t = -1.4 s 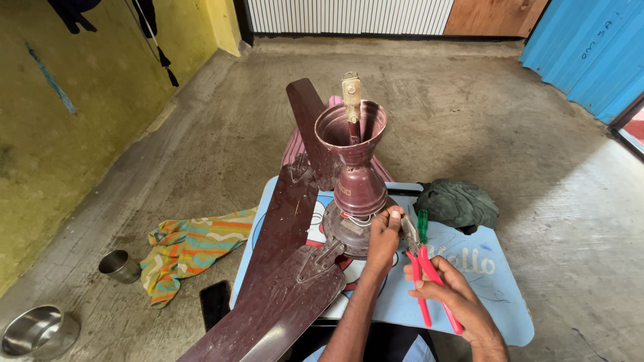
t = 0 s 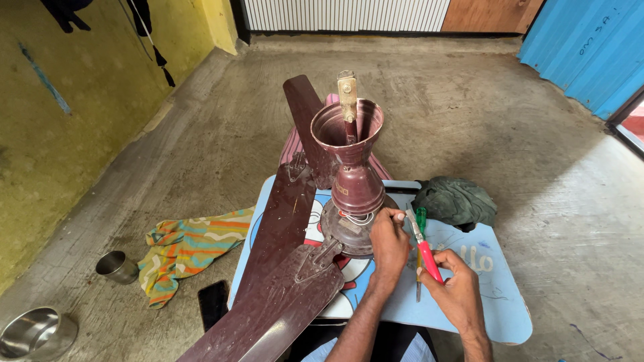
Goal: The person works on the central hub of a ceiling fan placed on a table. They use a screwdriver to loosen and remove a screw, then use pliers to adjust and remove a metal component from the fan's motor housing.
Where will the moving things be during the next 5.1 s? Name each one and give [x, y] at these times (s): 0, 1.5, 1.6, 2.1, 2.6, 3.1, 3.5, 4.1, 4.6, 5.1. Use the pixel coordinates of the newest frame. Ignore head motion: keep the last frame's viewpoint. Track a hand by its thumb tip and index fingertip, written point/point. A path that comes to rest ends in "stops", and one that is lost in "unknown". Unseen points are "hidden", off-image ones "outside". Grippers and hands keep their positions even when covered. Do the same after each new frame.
left hand: [398, 216]/[399, 217] [398, 229]/[400, 218] [399, 228]/[399, 219] [406, 214]/[402, 215] [411, 218]/[408, 215] stops

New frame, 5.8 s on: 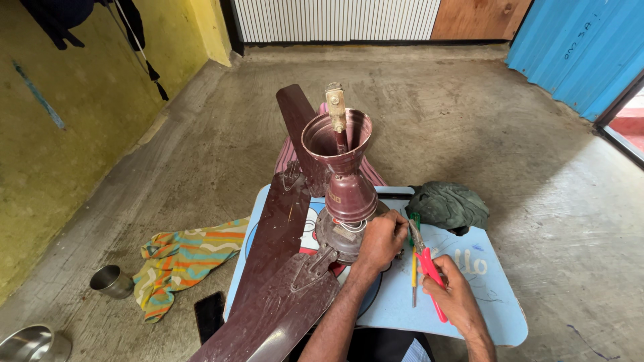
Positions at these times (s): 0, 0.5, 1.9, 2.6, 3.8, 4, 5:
red-handled pliers: [425, 258] [424, 255] [426, 256] [429, 253] [431, 244] stops
right hand: [424, 278]/[425, 271] [418, 274]/[426, 266] [423, 271]/[428, 258] [423, 267]/[427, 265] [434, 260]/[438, 252] [437, 264]/[440, 252] [443, 262]/[448, 257]

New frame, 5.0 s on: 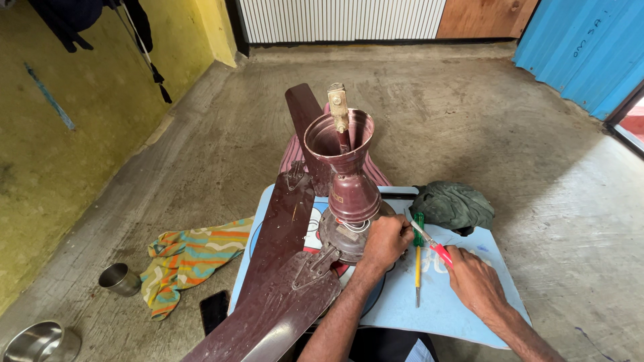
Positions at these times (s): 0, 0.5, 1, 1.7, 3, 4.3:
right hand: [448, 263]/[452, 258] [443, 263]/[453, 262] [443, 264]/[450, 261] [438, 262]/[451, 262] [435, 257]/[451, 261] [438, 253]/[450, 259]

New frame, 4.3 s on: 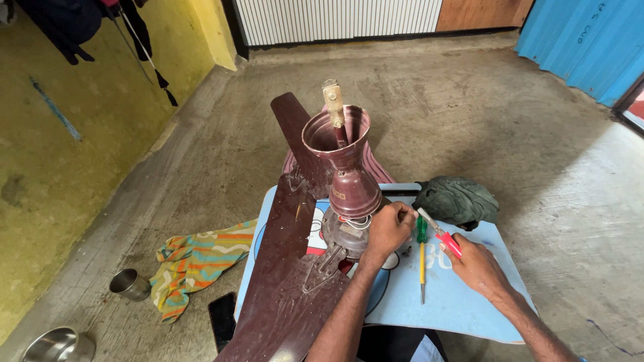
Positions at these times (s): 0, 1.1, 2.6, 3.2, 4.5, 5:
right hand: [442, 246]/[454, 252] [438, 248]/[450, 259] [439, 250]/[443, 255] [435, 250]/[444, 261] [435, 252]/[447, 258] [433, 254]/[443, 261]

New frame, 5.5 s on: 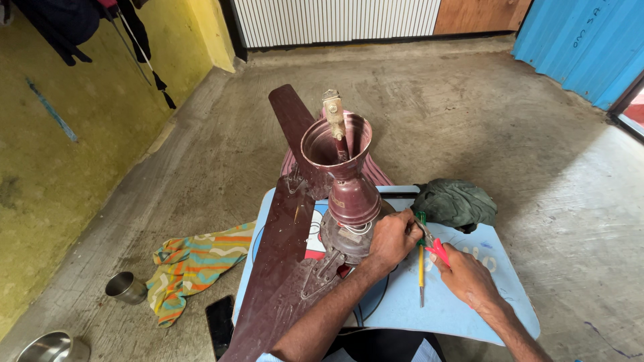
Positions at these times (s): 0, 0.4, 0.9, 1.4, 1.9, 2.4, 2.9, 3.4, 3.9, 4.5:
left hand: [418, 228]/[412, 225] [416, 221]/[412, 220] [411, 213]/[410, 216] [407, 207]/[405, 211] [408, 211]/[404, 212] stops
right hand: [432, 256]/[442, 261] [435, 253]/[444, 252] [429, 246]/[438, 250] [422, 247]/[426, 251] [420, 249]/[426, 254] [417, 252]/[428, 255] [421, 251]/[424, 257] [419, 254]/[424, 262] stops

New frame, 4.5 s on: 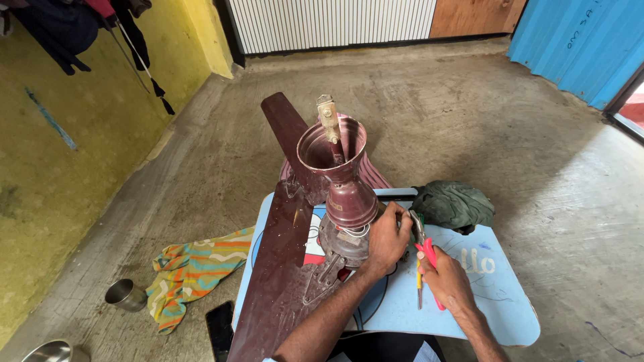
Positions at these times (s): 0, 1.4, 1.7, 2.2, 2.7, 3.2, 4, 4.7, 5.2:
right hand: [419, 253]/[422, 264] [422, 254]/[422, 257] [424, 255]/[425, 257] [426, 255]/[428, 255] [426, 255]/[431, 250] [427, 252]/[433, 251] [425, 252]/[431, 251] [426, 254]/[430, 256] [424, 254]/[428, 258]

